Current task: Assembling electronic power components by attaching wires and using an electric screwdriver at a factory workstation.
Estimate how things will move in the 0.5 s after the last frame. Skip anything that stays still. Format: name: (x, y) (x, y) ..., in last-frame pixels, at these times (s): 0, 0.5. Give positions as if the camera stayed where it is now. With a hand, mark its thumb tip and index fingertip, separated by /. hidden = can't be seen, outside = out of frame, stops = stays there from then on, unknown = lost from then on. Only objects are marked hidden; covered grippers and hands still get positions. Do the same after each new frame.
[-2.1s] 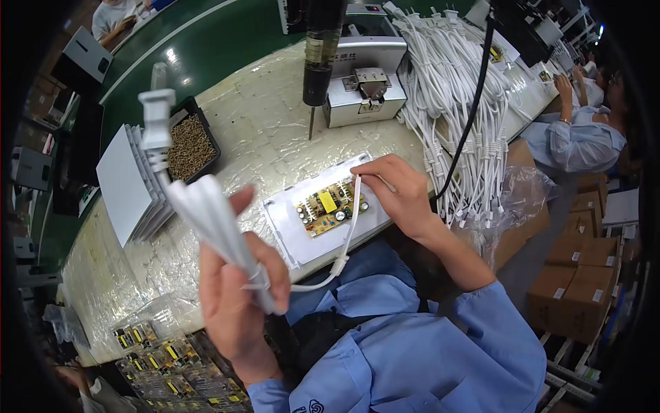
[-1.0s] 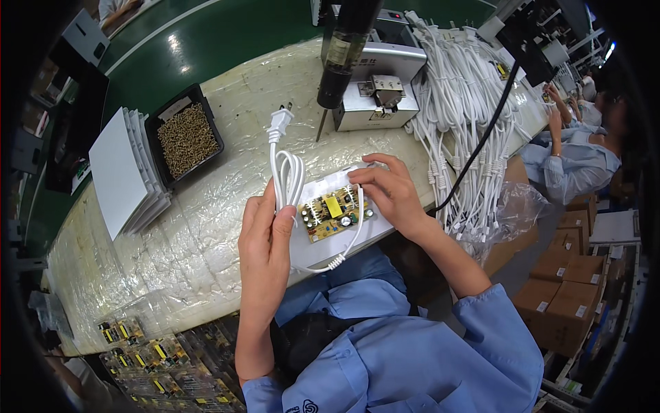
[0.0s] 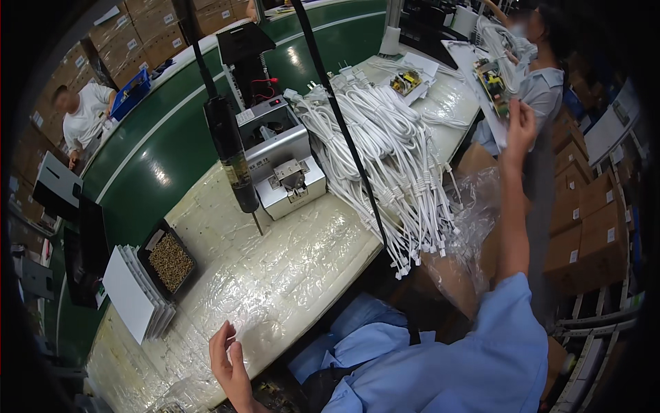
white plastic plate with mounted circuit board: (489, 87) (454, 82)
bundled white power cord: (505, 54) (458, 47)
left hand: (234, 345)/(226, 325) (195, 405)/(183, 394)
right hand: (513, 101)/(512, 100) (476, 107)/(475, 105)

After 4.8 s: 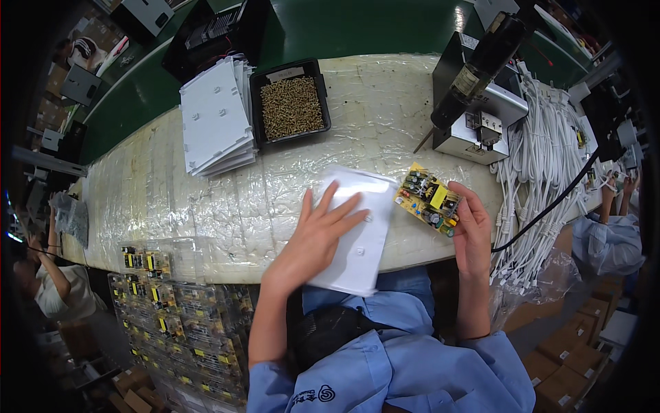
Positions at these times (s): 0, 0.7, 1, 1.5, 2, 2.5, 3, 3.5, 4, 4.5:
yellow circuit board: (432, 200) (422, 197) (400, 212) (385, 218) (391, 216) (391, 213) (395, 192) stops
white plastic plate: (349, 231) (372, 222) (381, 225) (385, 219) (384, 217) (389, 194) stops
black electric screwdriver: (478, 70) (478, 70) (478, 70) (478, 70) (478, 70) (478, 70) (485, 66) (600, 138) (591, 122) (554, 187)
left hand: (336, 227)/(358, 204) (360, 265)/(363, 217) (361, 258)/(354, 197) (373, 246)/(374, 196) (378, 242)/(383, 193) (380, 238)/(384, 191) (387, 234)/(387, 185) (392, 218)/(390, 170) (390, 221)/(387, 173) (384, 219)/(380, 170)
right hand: (462, 201)/(450, 185) (452, 194)/(440, 182) (430, 204)/(418, 194) (421, 231)/(421, 197) (430, 239)/(430, 202) (458, 201)/(474, 155) (467, 41)/(463, 33) (609, 109)/(597, 96) (577, 92)/(573, 88) (554, 170)/(535, 142)

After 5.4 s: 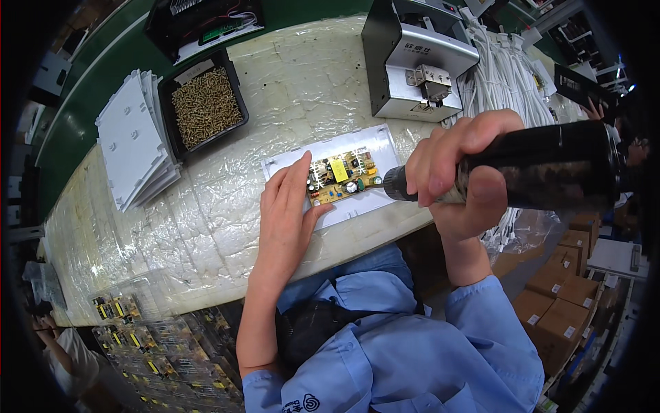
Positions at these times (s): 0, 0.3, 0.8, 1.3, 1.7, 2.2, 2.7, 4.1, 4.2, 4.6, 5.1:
yellow circuit board: (342, 176) (342, 176) (342, 176) (342, 176) (342, 176) (342, 176) (342, 176) (362, 208) (362, 209) (357, 206) (360, 200)
white plastic plate: (336, 180) (336, 180) (336, 180) (336, 180) (336, 180) (336, 180) (336, 180) (356, 211) (356, 212) (352, 211) (352, 205)
black electric screwdriver: (500, 168) (501, 167) (544, 77) (545, 78) (495, 160) (474, 170) (459, 188) (513, 142) (501, 142) (478, 168) (513, 113)
right hand: (493, 167)/(467, 127) (429, 177)/(444, 130) (572, 44)/(552, 27) (564, 43)/(547, 36) (512, 177)/(467, 108) (399, 221)/(370, 143) (297, 236)/(316, 164) (521, 90)/(457, 49) (473, 88)/(421, 57) (343, 132)/(368, 96) (475, 27)/(443, 15)

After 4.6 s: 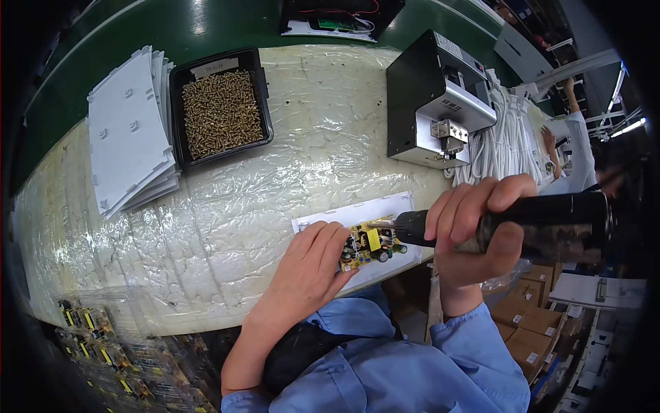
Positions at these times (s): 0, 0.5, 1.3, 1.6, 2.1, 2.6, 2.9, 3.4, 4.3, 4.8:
black electric screwdriver: (505, 227) (532, 180) (450, 83) stops
bundled white power cord: hidden hidden hidden (562, 170) (583, 199) (567, 214) (563, 204) (547, 195) (528, 190) (524, 187)
left hand: (353, 273)/(349, 231) (389, 272)/(389, 230) (412, 267)/(416, 223) (410, 271)/(418, 228) (412, 275)/(416, 229) (471, 314)/(472, 284) (469, 312)/(461, 265) (381, 286)/(386, 242) unknown
right hand: (519, 233)/(498, 185) (590, 180)/(563, 143) (570, 219)/(569, 210) (549, 204)/(545, 204) (596, 234)/(593, 232) (567, 256)/(557, 235) (462, 318)/(461, 307) (425, 239)/(420, 231) (428, 225)/(426, 218) (425, 225)/(423, 216)

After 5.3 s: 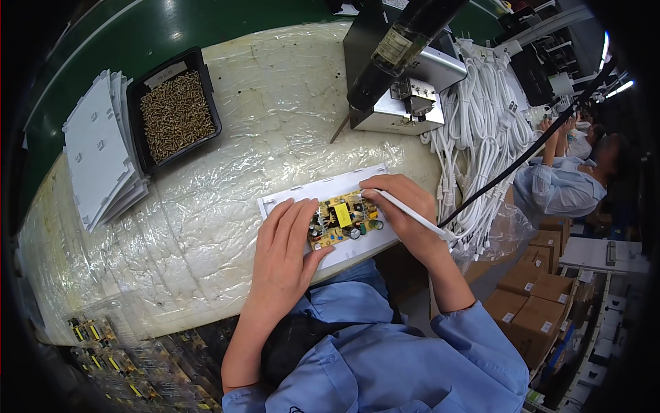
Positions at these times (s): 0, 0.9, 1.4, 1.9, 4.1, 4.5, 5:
bundled white power cord: (490, 134) (499, 129) (512, 133) (523, 149) hidden hidden hidden
white plastic plate: (98, 148) (98, 148) (98, 148) (98, 148) (98, 148) (97, 160) (77, 184)
right hand: (370, 197)/(368, 186) (385, 189)/(380, 176) (390, 189)/(386, 177) (408, 195)/(410, 184) (544, 132)/(552, 130) (545, 122)/(549, 120) (528, 93)/(527, 90)

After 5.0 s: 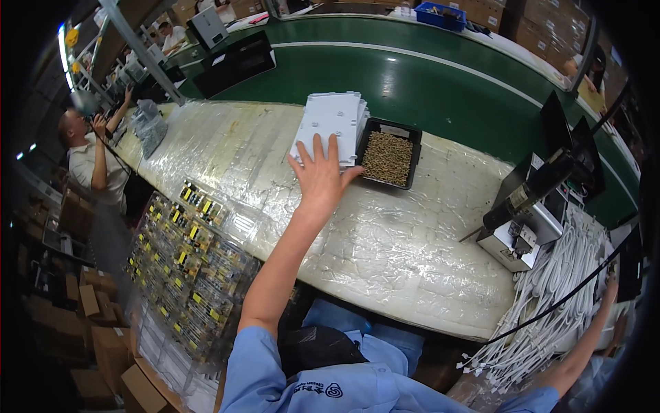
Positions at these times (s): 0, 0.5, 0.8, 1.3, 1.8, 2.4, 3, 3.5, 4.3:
white plastic plate: (327, 130) (348, 141) (400, 272) (397, 277) (406, 257) stops
yellow circuit board: hidden hidden hidden (189, 253) (207, 251) (211, 250) (210, 247) (235, 236) (341, 231)
left hand: (367, 169)/(340, 136) (327, 180)/(330, 159) (332, 274)/(360, 264) (185, 257)/(184, 247) (201, 244)/(199, 238) (205, 241)/(204, 237) (202, 240)/(203, 236) (226, 236)/(229, 221) (331, 231)/(338, 218)
right hand: (620, 281)/(622, 280) (574, 361)/(587, 344) (401, 314)/(405, 290) (385, 313)/(392, 290) (441, 315)/(399, 263) (453, 308)/(421, 250) (467, 345)/(448, 286) (471, 340)/(462, 274) (476, 306)/(494, 228)

